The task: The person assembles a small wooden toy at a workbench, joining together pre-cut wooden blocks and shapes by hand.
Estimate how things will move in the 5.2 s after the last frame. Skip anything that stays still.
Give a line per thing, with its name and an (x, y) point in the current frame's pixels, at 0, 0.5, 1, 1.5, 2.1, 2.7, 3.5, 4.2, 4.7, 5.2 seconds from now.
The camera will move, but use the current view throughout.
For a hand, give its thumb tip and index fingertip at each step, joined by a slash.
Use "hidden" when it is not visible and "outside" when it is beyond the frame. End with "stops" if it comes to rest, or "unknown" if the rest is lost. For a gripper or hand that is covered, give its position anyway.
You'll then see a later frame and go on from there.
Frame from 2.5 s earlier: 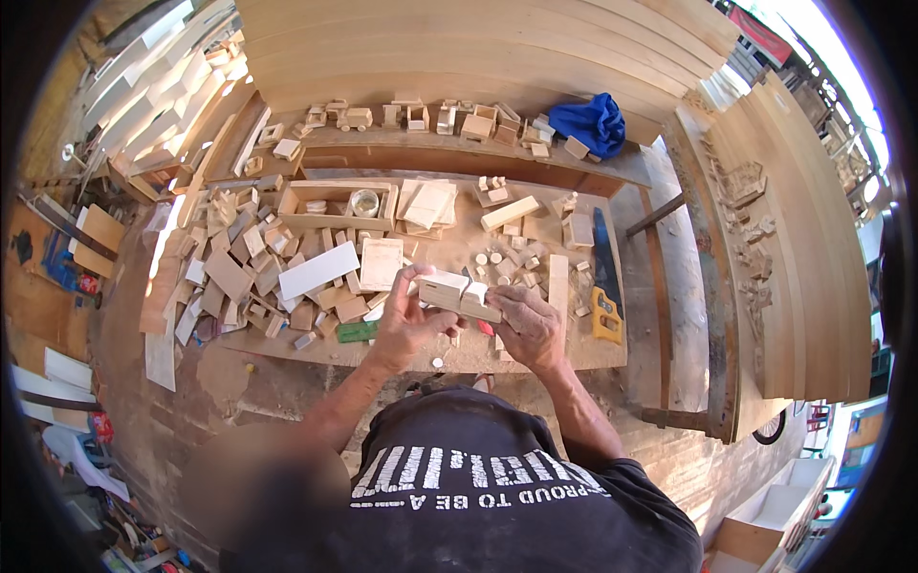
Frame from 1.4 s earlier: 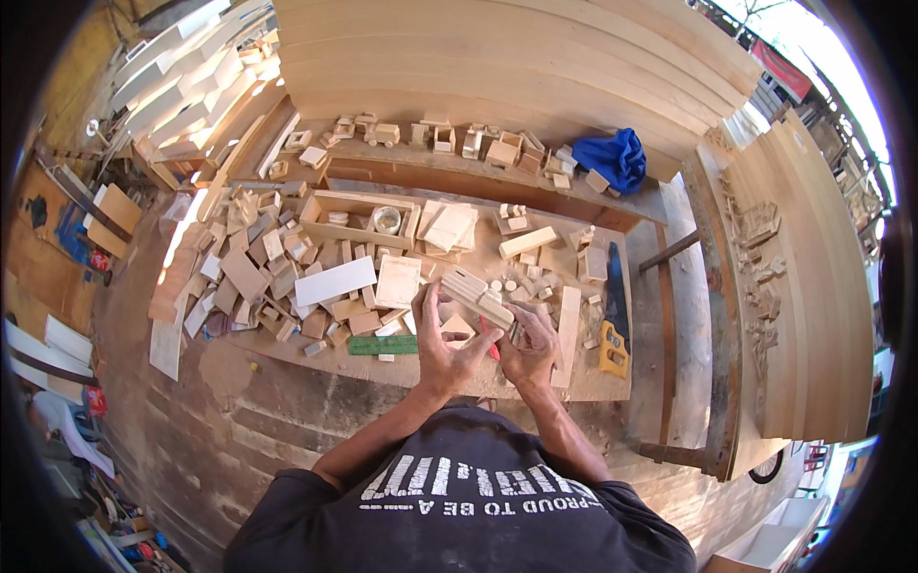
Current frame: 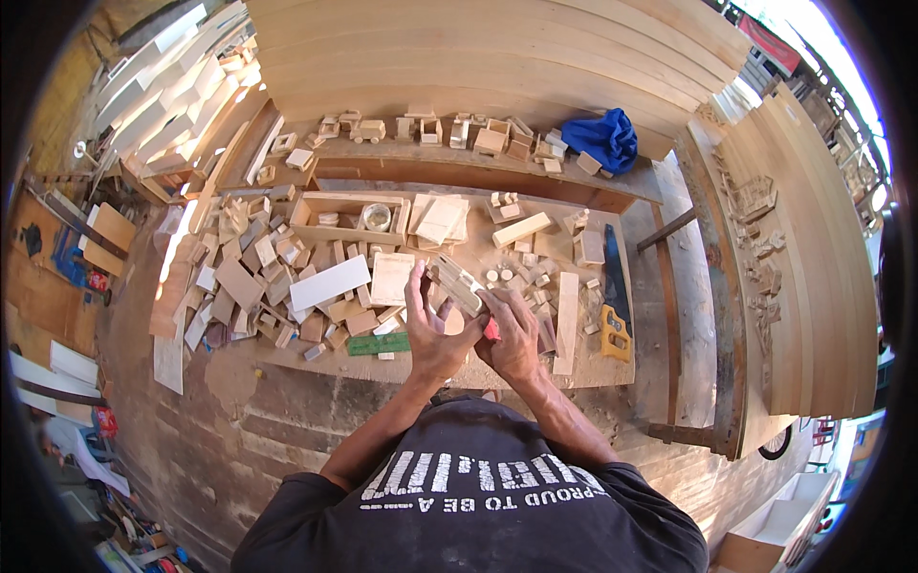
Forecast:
wooden toy truck body: (460, 285) (489, 276) (468, 295) (438, 320) (431, 341) (510, 343) (492, 294) (466, 261) stops
left hand: (484, 320)/(420, 264) (462, 322)/(424, 282) (458, 299)/(449, 276) (425, 309)/(427, 293) (419, 331)/(423, 320) (478, 360)/(484, 331) (470, 308)/(485, 291) (449, 309)/(444, 303) (460, 290)/(457, 281) (442, 266)/(449, 255)
right hand: (476, 320)/(484, 291) (512, 299)/(513, 275) (500, 313)/(499, 292) (468, 335)/(475, 312) (460, 350)/(465, 327) (521, 361)/(523, 343) (499, 316)/(497, 291) (476, 278)/(479, 255) (558, 382)/(567, 375) (567, 418)/(575, 411)

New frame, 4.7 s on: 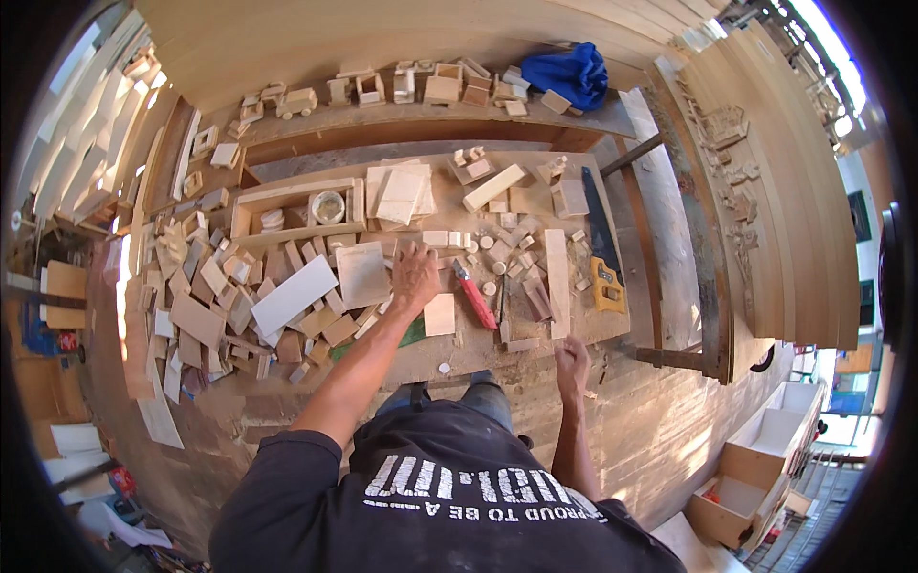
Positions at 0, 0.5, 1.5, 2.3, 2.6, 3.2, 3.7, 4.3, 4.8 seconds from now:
left hand: (436, 266)/(430, 255) (411, 243)/(416, 228) (434, 357)/(427, 349) (430, 353)/(425, 345) (417, 349)/(413, 344) (416, 350)/(411, 345) (426, 357)/(410, 342) (446, 404)/(416, 359) (446, 403)/(415, 358)
right hand: (557, 345)/(565, 335) (569, 375)/(575, 366) (518, 336)/(515, 322) (549, 383)/(549, 379) (553, 380)/(553, 340) unknown

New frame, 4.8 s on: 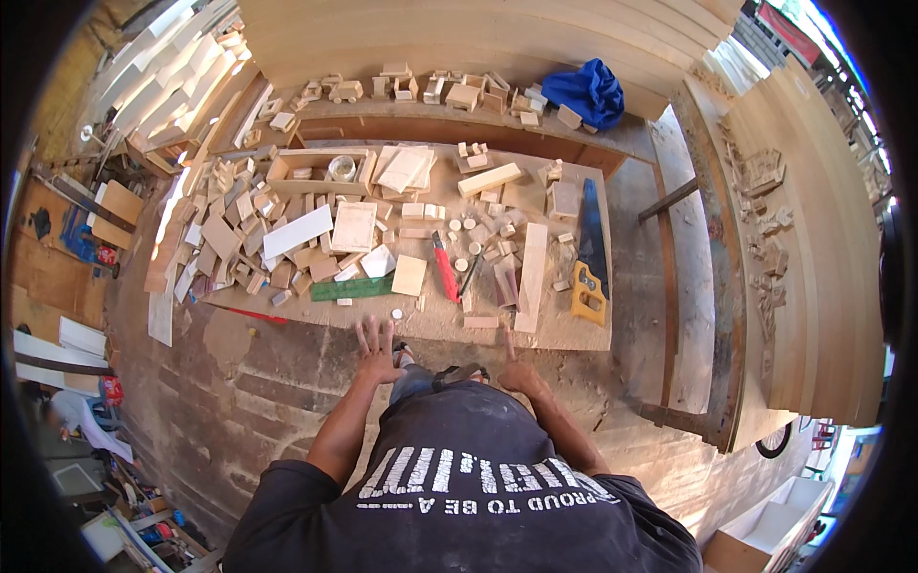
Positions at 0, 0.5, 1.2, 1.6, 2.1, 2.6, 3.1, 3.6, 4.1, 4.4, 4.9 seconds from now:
left hand: (405, 375)/(388, 322) (406, 375)/(386, 321) (396, 355)/(386, 327) (396, 334)/(391, 329) (401, 327)/(406, 321) stops
right hand: (488, 379)/(505, 358) (490, 379)/(500, 344) (464, 312)/(474, 294) (479, 306)/(487, 284) (493, 326)/(492, 313) (489, 324)/(484, 308) stops

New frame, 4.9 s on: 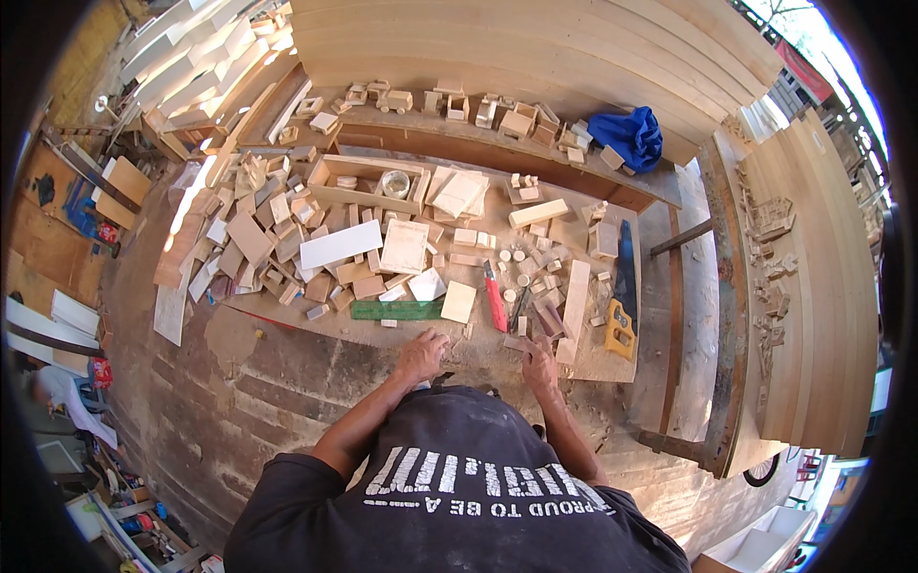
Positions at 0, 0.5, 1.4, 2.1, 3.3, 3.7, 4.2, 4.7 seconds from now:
left hand: (443, 350)/(446, 343) (443, 351)/(447, 343) (445, 315)/(440, 318) (448, 281)/(443, 283) (443, 329)/(438, 325) (448, 328)/(443, 321) (455, 345)/(444, 327) (463, 317)/(454, 296)
right hand: (527, 351)/(524, 338) (527, 351)/(524, 338) (528, 354)/(527, 334) (531, 373)/(540, 351) (519, 335)/(521, 322) (552, 335)/(556, 316) (539, 334)/(549, 314) (526, 324)/(534, 304)

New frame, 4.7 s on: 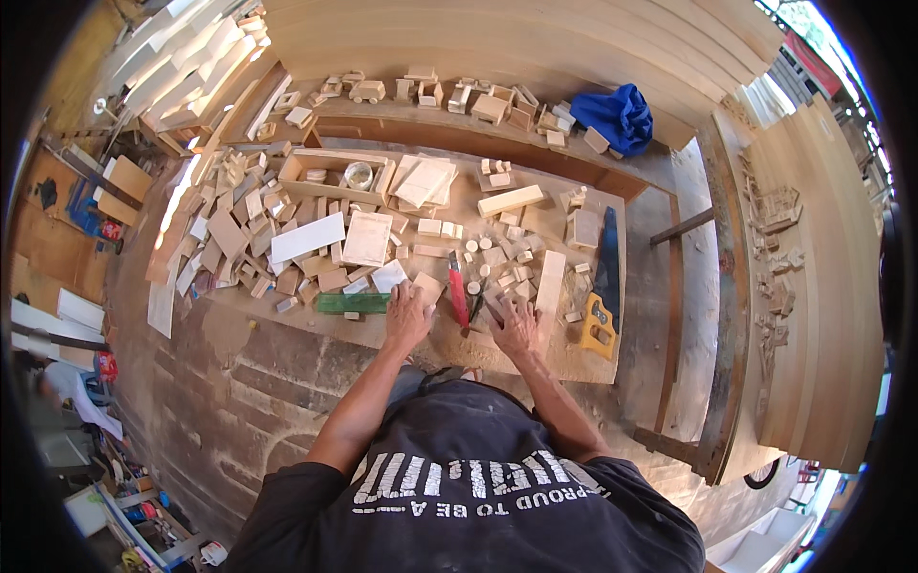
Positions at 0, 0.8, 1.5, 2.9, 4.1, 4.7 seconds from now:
wooden toy truck body: (440, 229) (440, 229) (440, 229) (440, 229) (439, 251) (463, 271)
thin flat wooden strip: (430, 251) (433, 245) (395, 214) hidden hidden hidden
left hand: (430, 310)/(421, 288) (352, 396)/(338, 383) (344, 382)/(332, 366) (366, 327)/(363, 320) (443, 264)/(450, 241) (455, 288)/(469, 257)
right hand: (496, 318)/(506, 297) (451, 253)/(446, 248) (445, 249)/(444, 220) (515, 272)/(534, 245) (495, 315)/(506, 295) (477, 284)/(485, 266)

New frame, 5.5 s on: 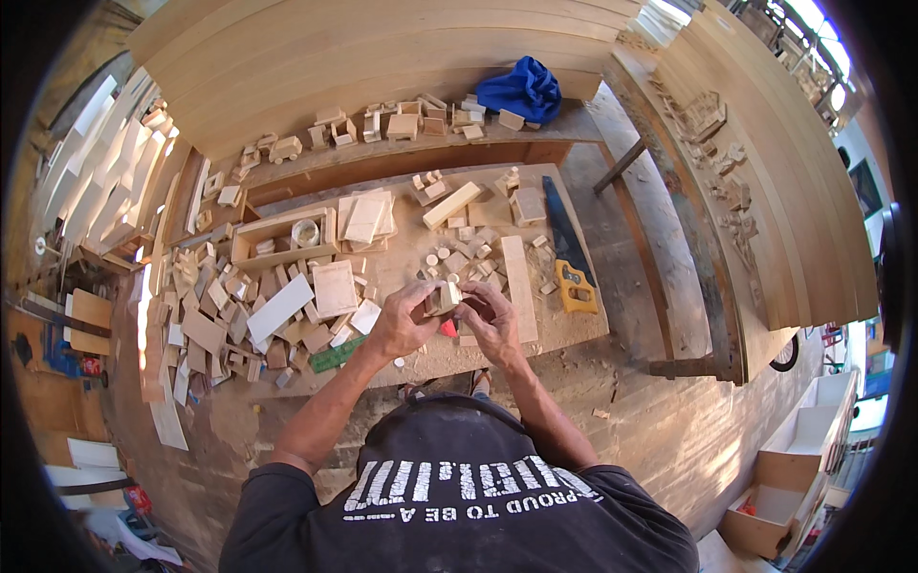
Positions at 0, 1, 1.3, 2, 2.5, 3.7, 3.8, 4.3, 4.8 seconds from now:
wooden toy truck body: (442, 298) (416, 356) (415, 368) (414, 372) (420, 355) (460, 314) (460, 315) (461, 324) (447, 335)
small wooden block: hidden hidden hidden hidden (489, 252) (466, 295) (467, 296) (471, 306) (472, 322)
left hand: (441, 315)/(444, 284) (424, 367)/(414, 340) (416, 373)/(416, 361) (406, 371)/(412, 359) (413, 353)/(418, 338) (459, 317)/(459, 297) (459, 318)/(459, 297) (461, 325)/(464, 311) (453, 326)/(467, 325)
right hand: (459, 307)/(462, 287) (422, 352)/(424, 341) (425, 371)/(420, 359) (493, 286)/(485, 281) (483, 259)/(481, 256) (478, 297)/(477, 299) (479, 299)/(478, 301) (479, 311)/(482, 315) (477, 322)/(482, 333)

